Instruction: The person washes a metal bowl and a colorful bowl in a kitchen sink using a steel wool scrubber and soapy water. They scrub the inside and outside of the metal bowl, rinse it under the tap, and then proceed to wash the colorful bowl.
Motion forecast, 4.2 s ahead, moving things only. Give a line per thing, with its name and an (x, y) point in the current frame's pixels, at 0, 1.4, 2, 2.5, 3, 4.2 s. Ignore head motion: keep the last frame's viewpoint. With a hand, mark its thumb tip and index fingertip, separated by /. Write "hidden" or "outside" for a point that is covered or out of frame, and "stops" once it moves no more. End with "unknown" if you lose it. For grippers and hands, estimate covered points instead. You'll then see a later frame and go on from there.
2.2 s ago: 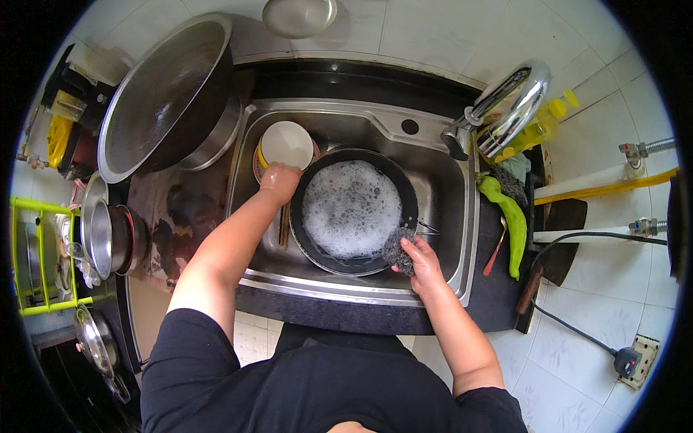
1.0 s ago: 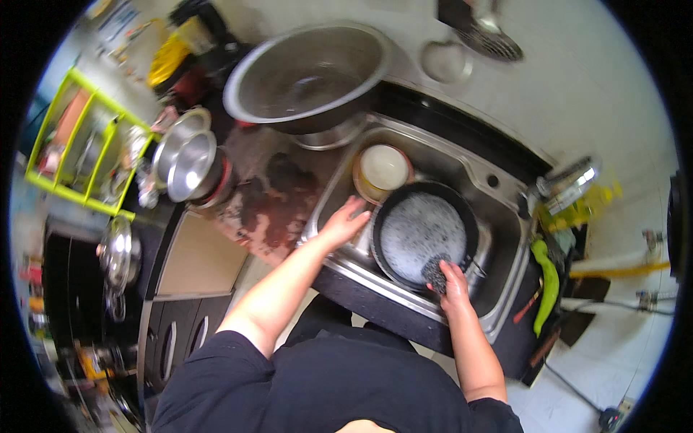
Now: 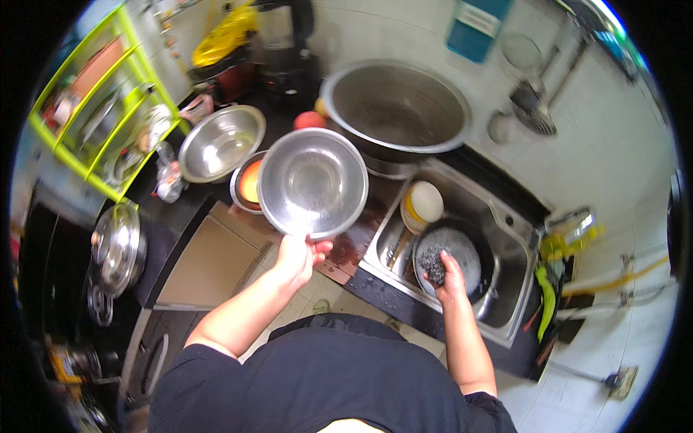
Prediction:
stainless steel bowl: (313, 183) (449, 240) stops
left hand: (305, 225)/(318, 226) (426, 259)/(419, 259) (425, 259)/(420, 263) (431, 251)/(423, 258) (424, 254)/(419, 254) (425, 254)/(420, 250)
right hand: (444, 252)/(439, 252) (438, 268)/(436, 254) (445, 274)/(439, 263) (447, 267)/(442, 257) (431, 273)/(427, 257) (434, 270)/(431, 257)

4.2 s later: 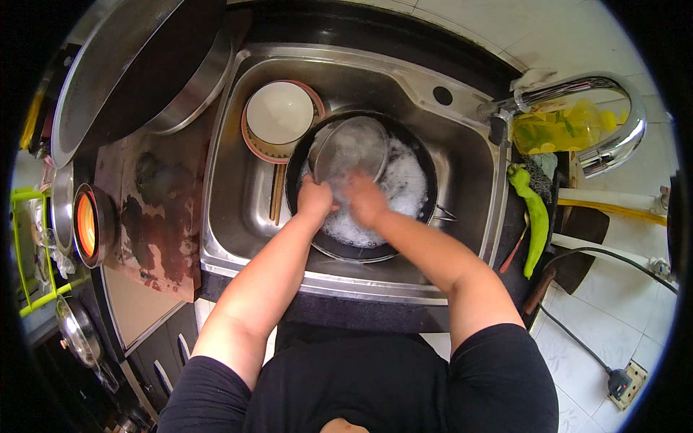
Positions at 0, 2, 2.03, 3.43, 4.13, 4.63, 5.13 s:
stainless steel bowl: (351, 155) (354, 154) (354, 157) (360, 175) (366, 168) stops
left hand: (324, 183)/(320, 177) (325, 180)/(323, 175) (325, 182)/(323, 176) (330, 186)/(325, 180) (338, 190)/(331, 181) (342, 192)/(333, 182) (341, 193)/(328, 180)
right hand: (349, 199)/(337, 182) (345, 204)/(334, 187) (349, 204)/(337, 188) (371, 196)/(359, 186) (364, 196)/(357, 188) (345, 195)/(340, 182) (350, 167)/(344, 158)

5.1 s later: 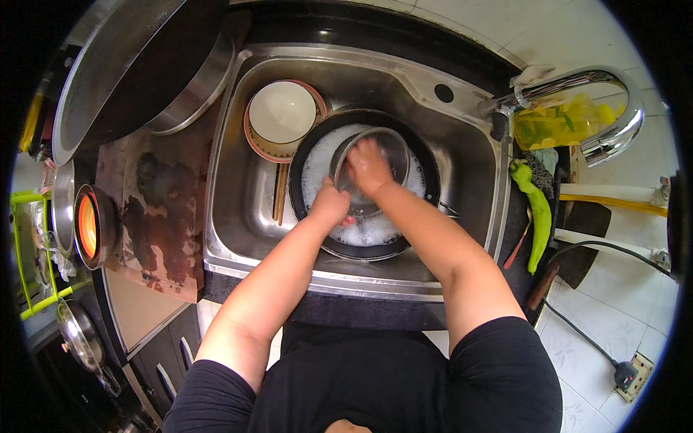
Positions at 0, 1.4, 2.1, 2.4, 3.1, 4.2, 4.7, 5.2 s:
stainless steel bowl: (371, 170) (358, 159) (339, 185) (364, 183) (348, 168) (353, 204) (364, 204) (361, 212)
left hand: (344, 192)/(331, 179) (333, 182)/(323, 170) (307, 148)/(326, 155) (322, 146)/(333, 157) (324, 153)/(334, 163) (340, 163)/(343, 174) (350, 167)/(348, 182) (352, 173)/(349, 185)
right hand: (352, 166)/(346, 157) (366, 187)/(358, 172) (347, 203)/(343, 189) (409, 160)/(391, 165) (383, 146)/(381, 144) (347, 174)/(346, 164) (375, 167)/(374, 162) (355, 180)/(361, 174)

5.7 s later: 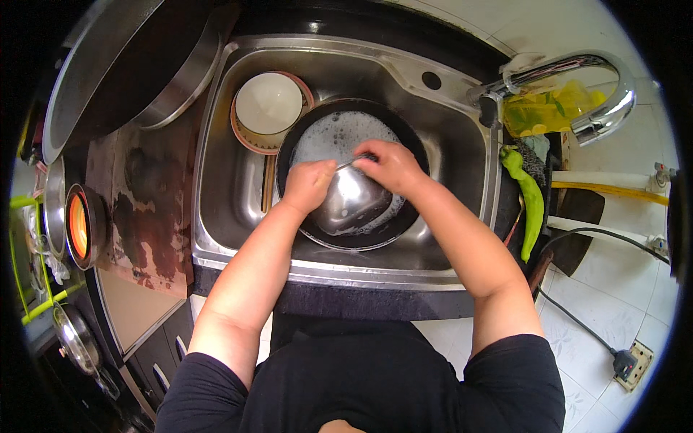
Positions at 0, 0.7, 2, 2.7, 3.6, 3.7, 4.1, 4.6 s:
stainless steel bowl: (353, 198) (346, 161) (326, 162) (330, 167) (351, 172) (349, 176) (359, 174) (346, 156)
steel wool scrubber: (368, 158) (388, 150) hidden hidden (376, 127) (374, 140) (397, 135) hidden
left hand: (336, 165)/(332, 176) (311, 138)/(315, 156) (295, 135)/(310, 158) (284, 144)/(299, 151) (321, 148)/(324, 167) (323, 150)/(322, 168) (309, 145)/(326, 163) (317, 141)/(311, 165)
right hand: (358, 167)/(360, 158) (380, 157)/(385, 149) (347, 148)/(344, 137) (369, 168)/(370, 164) (360, 134)/(360, 123) (361, 148)/(360, 130) (378, 144)/(376, 129) (377, 162)/(384, 148)

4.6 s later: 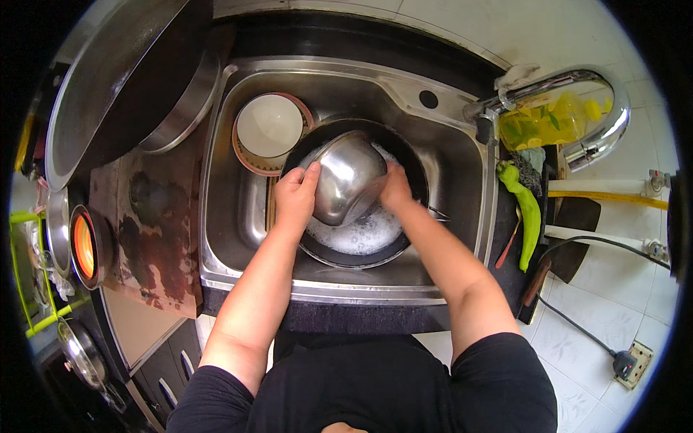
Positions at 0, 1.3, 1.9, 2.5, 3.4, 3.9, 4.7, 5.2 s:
stainless steel bowl: (346, 178) (341, 199) (340, 202) (342, 184) (342, 200) (341, 204) (351, 179) (348, 176)
left hand: (317, 164)/(312, 188) (318, 171)/(323, 189) (317, 166)/(320, 181) (315, 160)/(316, 179) (328, 168)/(324, 184) (326, 169)/(324, 186) (309, 159)/(318, 178) (299, 156)/(310, 168)
right hand: (376, 179)/(382, 164) (349, 178)/(342, 146) (350, 168)/(354, 149) (372, 176)/(373, 171) (352, 167)/(346, 148) (342, 172)/(339, 149) (378, 184)/(373, 177) (393, 162)/(388, 160)

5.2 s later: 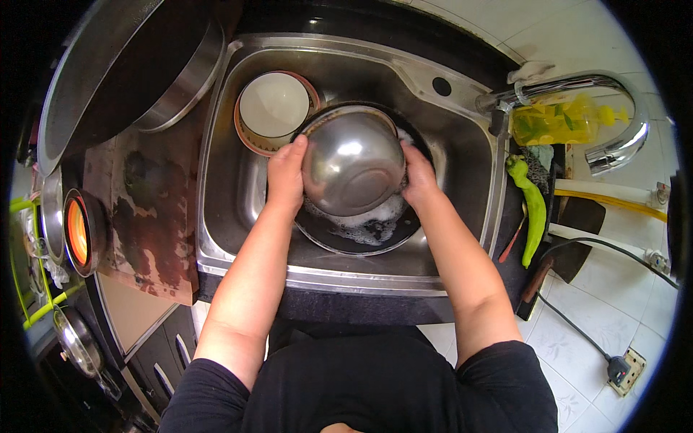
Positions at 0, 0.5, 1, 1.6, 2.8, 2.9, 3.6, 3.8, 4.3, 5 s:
stainless steel bowl: (353, 160) (340, 150) (403, 147) (327, 181) (274, 243) (289, 242) (376, 221) (332, 192) (198, 239) (162, 259)
steel wool scrubber: hidden (419, 169) (412, 209) (343, 203) (311, 260) (381, 242) (485, 190) (477, 187) (400, 204) (172, 224)
left hand: (304, 137)/(315, 149) (270, 138)/(299, 132) (326, 157)/(351, 143) (238, 170)/(280, 160) (182, 185)/(231, 188) (189, 185)/(241, 190) (234, 168)/(312, 155) (207, 168)/(270, 150) (150, 258)/(168, 235) (174, 261)/(128, 244)
right hand: (400, 148)/(394, 146) (415, 157)/(409, 137) (427, 165)/(411, 155) (349, 210)/(348, 198) (284, 285)/(265, 134) (307, 263)/(333, 103) (496, 129)/(487, 119) (502, 146)/(472, 149) (394, 177)/(392, 171) (170, 234)/(160, 204)

